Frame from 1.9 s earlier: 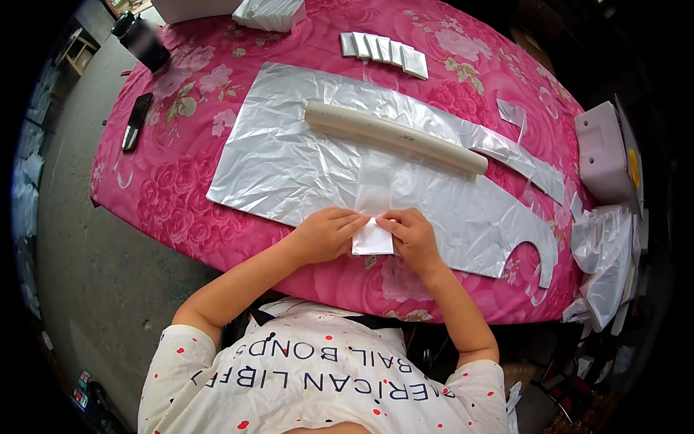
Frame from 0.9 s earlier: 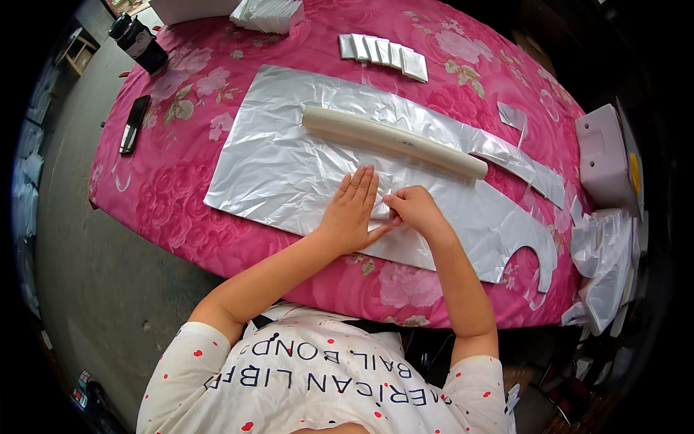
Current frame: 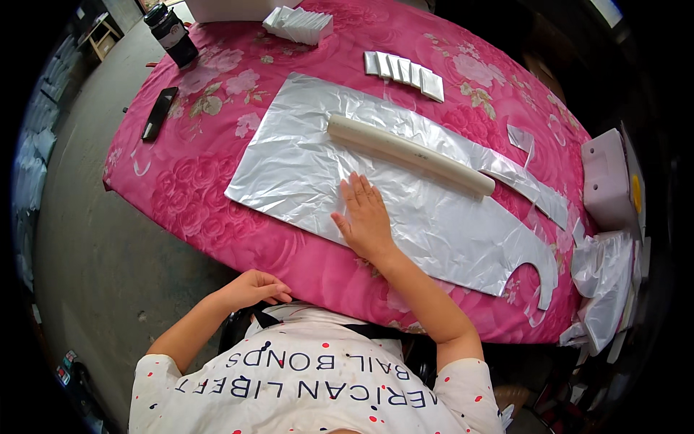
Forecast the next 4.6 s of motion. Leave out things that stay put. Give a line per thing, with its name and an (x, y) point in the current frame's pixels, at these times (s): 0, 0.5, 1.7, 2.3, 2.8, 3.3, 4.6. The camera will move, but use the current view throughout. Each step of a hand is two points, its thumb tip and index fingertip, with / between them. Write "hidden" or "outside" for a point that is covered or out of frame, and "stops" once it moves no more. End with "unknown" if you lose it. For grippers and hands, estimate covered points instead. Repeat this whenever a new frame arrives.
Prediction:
folded white plastic apron: (364, 213) (275, 286) (438, 88) stops
white plastic apron: (396, 190) (396, 190) (396, 190) (396, 190) (396, 190) (396, 190) (409, 188)
left hand: (283, 286)/(290, 290) (278, 298)/(277, 300) (330, 288)/(339, 277) (325, 314)/(335, 299) (317, 327)/(329, 313) (341, 295)/(351, 281) unknown
right hand: (332, 215)/(345, 182) (276, 295)/(267, 266) (514, 275)/(532, 231) unknown

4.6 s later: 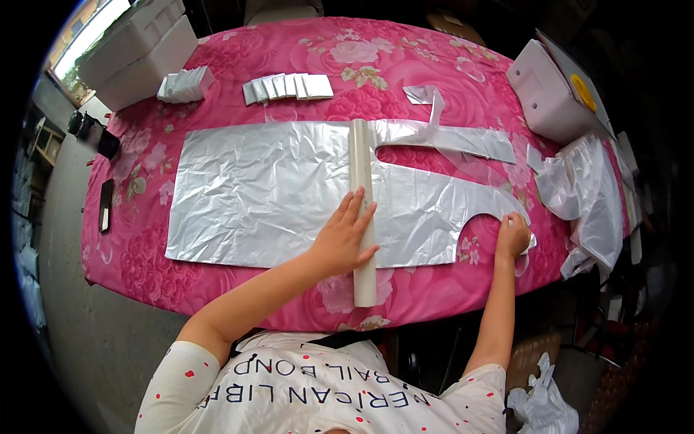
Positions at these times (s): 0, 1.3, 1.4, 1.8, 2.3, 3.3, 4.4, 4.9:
white plastic tube: hidden (368, 215) (369, 215) (365, 215) (365, 215) (370, 218) (226, 212) (215, 202)
white plastic apron: (331, 190) (313, 189) (315, 189) (321, 189) (314, 188) (287, 181) (225, 203) (212, 194)
right hand: (507, 217)/(511, 216) (358, 299)/(377, 297) (358, 299)/(378, 299) (368, 171)/(370, 187) (455, 96)/(440, 80) (368, 218)/(374, 188) (205, 215)/(199, 198) (195, 200)/(218, 168)

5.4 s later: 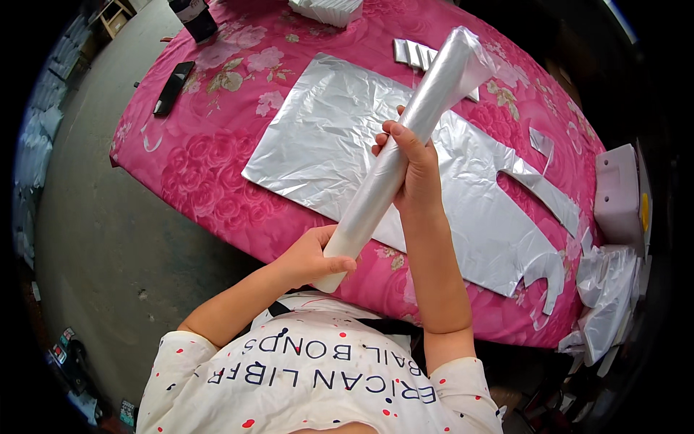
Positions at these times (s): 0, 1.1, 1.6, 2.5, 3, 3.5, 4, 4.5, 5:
white plastic tube: (394, 163) (350, 208) (337, 234) (341, 242) (339, 272) (406, 203) (403, 214) (472, 208) (446, 149)
white plastic apron: (407, 141) (367, 199) (360, 212) (393, 202) (425, 199) (427, 186) (414, 191) (413, 203) (406, 208)
left hand: (352, 261)/(364, 243) (317, 268)/(306, 238) (304, 293)/(309, 281) (282, 296)/(303, 289) (255, 278)/(278, 255) (378, 267)/(409, 239) (380, 287)/(402, 250) (385, 289)/(410, 252) (381, 303)/(407, 265)
right hand: (396, 126)/(398, 110) (427, 151)/(426, 148) (426, 157)/(424, 156) (459, 155)/(457, 159) (488, 150)/(486, 155) (459, 139)/(459, 144) (403, 234)/(405, 202) (476, 230)/(482, 206) (452, 162)/(449, 140)

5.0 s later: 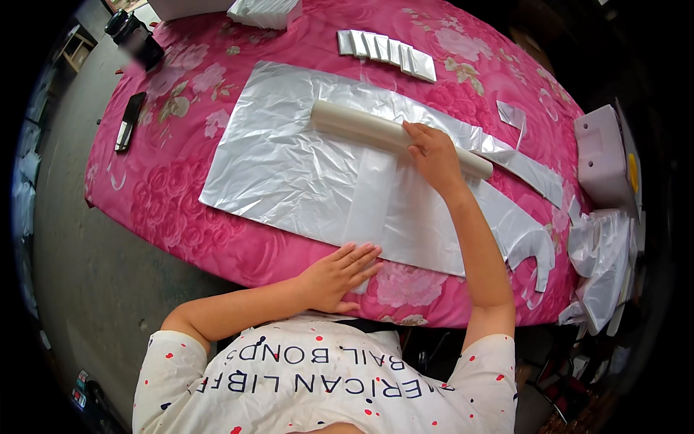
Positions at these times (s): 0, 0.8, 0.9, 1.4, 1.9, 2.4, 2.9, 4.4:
white plastic apron: (370, 206) (369, 233) (367, 233) (384, 228) (379, 186) (377, 183) (364, 228) (368, 198)
left hand: (359, 306)/(379, 264) (348, 282)/(369, 238) (345, 273)/(369, 223) (359, 248)/(360, 193) (373, 242)/(373, 196) (360, 216)/(371, 185) (345, 246)/(365, 225) (378, 224)/(362, 164)
right hand: (412, 150)/(405, 127) (382, 233)/(369, 218) (382, 233)/(370, 219) (384, 222)/(382, 215) (381, 195)/(389, 210) (390, 204)/(380, 178) (382, 230)/(368, 220) (373, 203)/(382, 212)

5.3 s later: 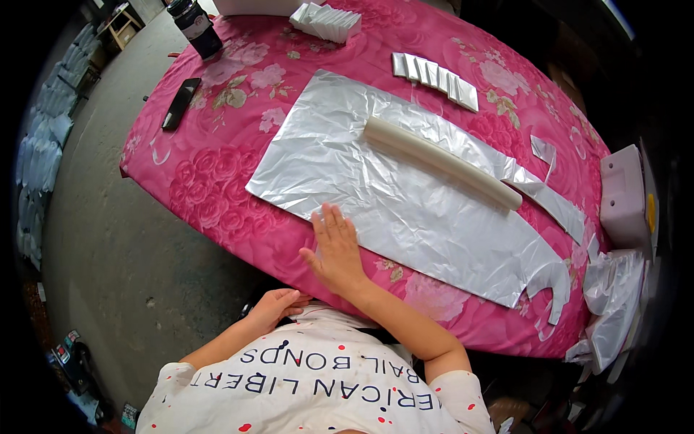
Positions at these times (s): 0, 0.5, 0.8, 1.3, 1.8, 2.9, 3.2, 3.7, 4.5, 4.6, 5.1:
white plastic tube: (445, 163) (445, 163) (445, 163) (445, 163) (457, 192) (463, 241) stops
white plastic apron: (336, 244) (320, 275) (452, 90) (468, 96) (480, 98) stops
white plastic apron: (396, 190) (396, 190) (396, 190) (396, 190) (396, 190) (396, 190) (483, 212) (428, 193) (418, 194) stops
left hand: (297, 291)/(307, 296) (309, 288)/(312, 277) (331, 263)/(343, 245) (342, 256)/(355, 241) (378, 252)/(390, 229) (463, 257)/(477, 223) (463, 258)/(478, 224) (485, 269)/(483, 257) (398, 189)/(417, 181) (438, 230)/(459, 209) (445, 245)/(459, 216)
right hand: (303, 250)/(317, 214) (332, 263)/(329, 257) (464, 95)/(460, 96) (473, 103)/(485, 102) (465, 217)/(478, 194) (552, 277)/(559, 277) (553, 292)/(557, 289) (465, 282)/(477, 277) (426, 313)/(437, 317) (425, 312)/(437, 316) (432, 306)/(440, 314)

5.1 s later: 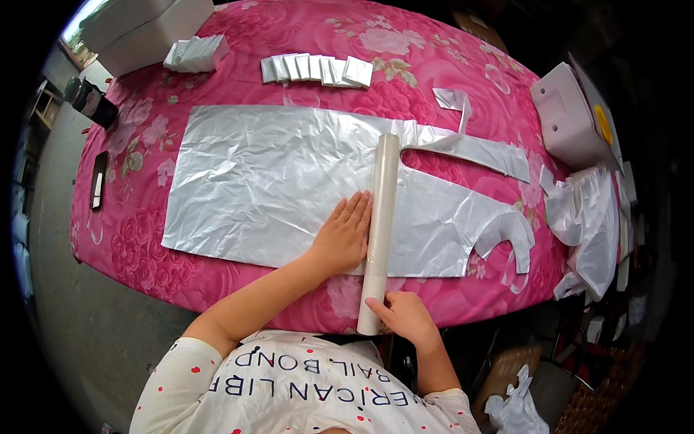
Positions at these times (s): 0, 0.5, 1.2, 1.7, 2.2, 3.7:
white plastic tube: (381, 230) (384, 233) (384, 233) (384, 233) (384, 233) (197, 196)
white plastic apron: (333, 187) (336, 187) (337, 185) (324, 179) (311, 174) (255, 152)
right hand: (369, 302)/(384, 305) (420, 123)/(399, 127) (552, 133)/(553, 119) (218, 176)/(214, 156) (331, 231)/(332, 191) (180, 192)/(177, 159)

